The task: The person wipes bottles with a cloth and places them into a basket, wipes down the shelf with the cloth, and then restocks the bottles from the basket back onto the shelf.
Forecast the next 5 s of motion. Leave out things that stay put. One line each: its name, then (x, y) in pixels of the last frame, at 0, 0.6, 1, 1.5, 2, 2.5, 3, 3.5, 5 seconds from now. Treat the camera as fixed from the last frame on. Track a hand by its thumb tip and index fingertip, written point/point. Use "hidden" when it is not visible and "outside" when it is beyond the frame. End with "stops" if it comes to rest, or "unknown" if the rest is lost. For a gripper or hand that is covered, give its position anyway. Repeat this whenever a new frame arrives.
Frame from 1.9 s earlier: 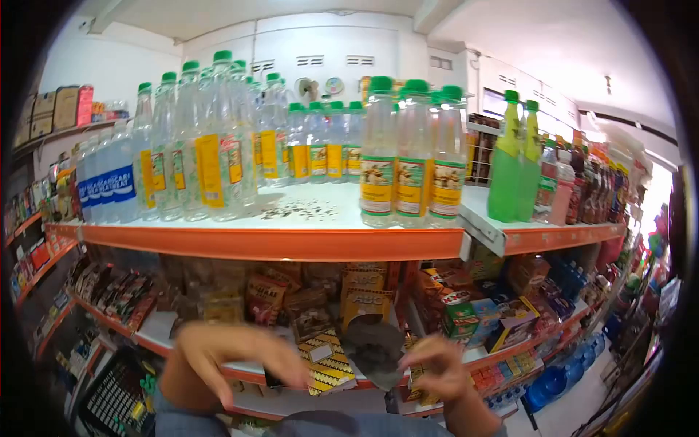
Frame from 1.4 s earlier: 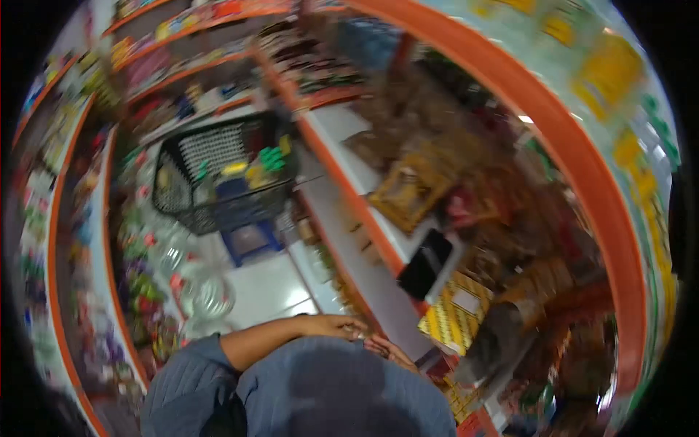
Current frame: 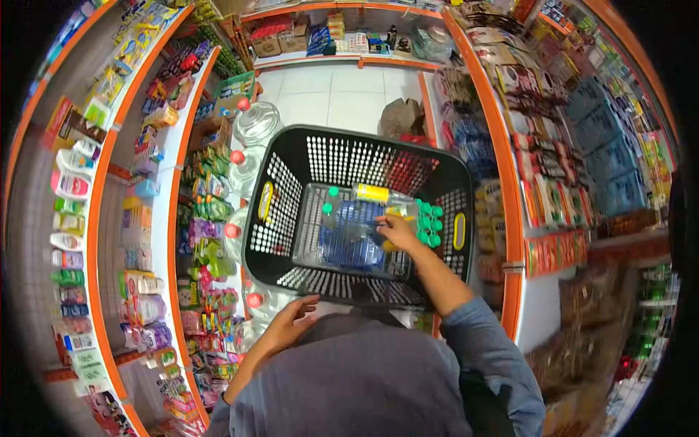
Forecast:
tall clear bottle with green cap and yellow label: (382, 196) (382, 200) (364, 194) (380, 232) (342, 305) outside hidden hidden hidden
left hand: (313, 320)/(317, 301) (302, 285)/(300, 268) (309, 281)/(308, 264) (337, 273)/(343, 263) (339, 310)/(346, 284) (370, 421)/(400, 404) outside/(414, 436) outside unknown
right hand: (376, 230)/(374, 220) (372, 196)/(371, 191) (364, 205)/(363, 184) (368, 242)/(375, 215) (346, 335)/(373, 294) outside unknown

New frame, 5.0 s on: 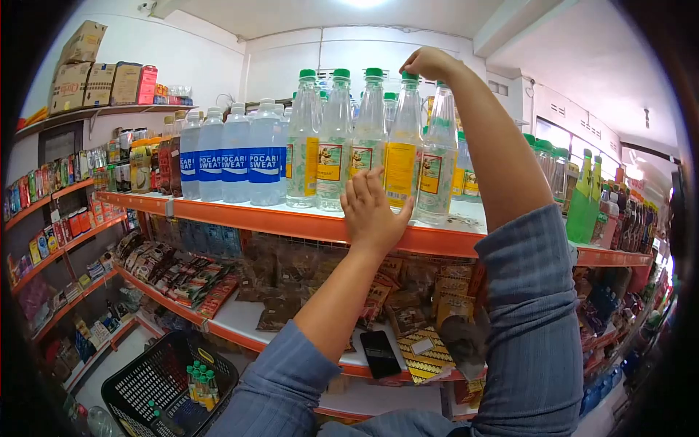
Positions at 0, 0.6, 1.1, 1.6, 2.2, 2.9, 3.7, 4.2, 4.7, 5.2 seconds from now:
left hand: (407, 199)/(380, 170) (405, 202)/(382, 170) (404, 199)/(381, 172) (403, 199)/(382, 173) (403, 202)/(382, 171) (404, 201)/(388, 160) (384, 241)/(385, 218) outside outside outside
right hand: (404, 69)/(401, 70) (387, 72)/(415, 76) (412, 54)/(434, 57) (435, 89)/(436, 96) (442, 90)/(434, 91) (433, 214)/(438, 179) (463, 170)/(468, 161) (330, 419)/(309, 407) outside (197, 394)/(192, 389)

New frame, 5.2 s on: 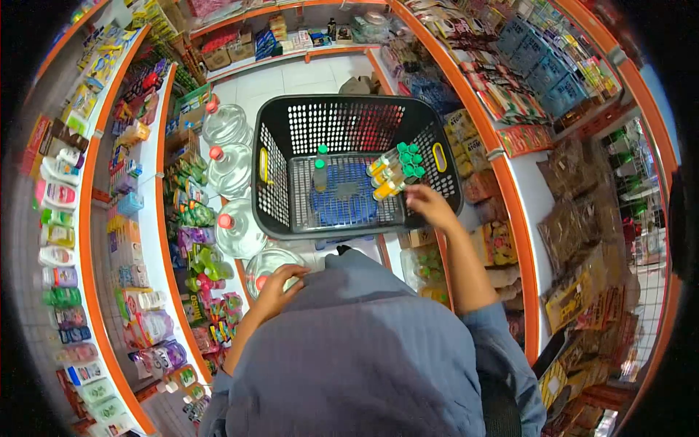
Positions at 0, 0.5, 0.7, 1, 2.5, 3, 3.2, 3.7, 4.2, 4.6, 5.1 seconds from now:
bunch of small green-capped bottles: (395, 172) (393, 168) (393, 167) (386, 168) (411, 273) (498, 339) (541, 377) hidden hidden hidden hidden
left hand: (302, 285)/(306, 271) (292, 226)/(297, 216) (307, 229)/(310, 216) (309, 245)/(309, 232) (347, 246)/(408, 248) (451, 298)/(491, 313) (517, 339)/(533, 351) unknown
right hand: (407, 205)/(405, 190) (403, 167)/(412, 154) (398, 167)/(408, 154) (390, 176)/(394, 159) (440, 318)/(444, 269) (502, 426)/(556, 379) (545, 430)/(583, 403) unknown

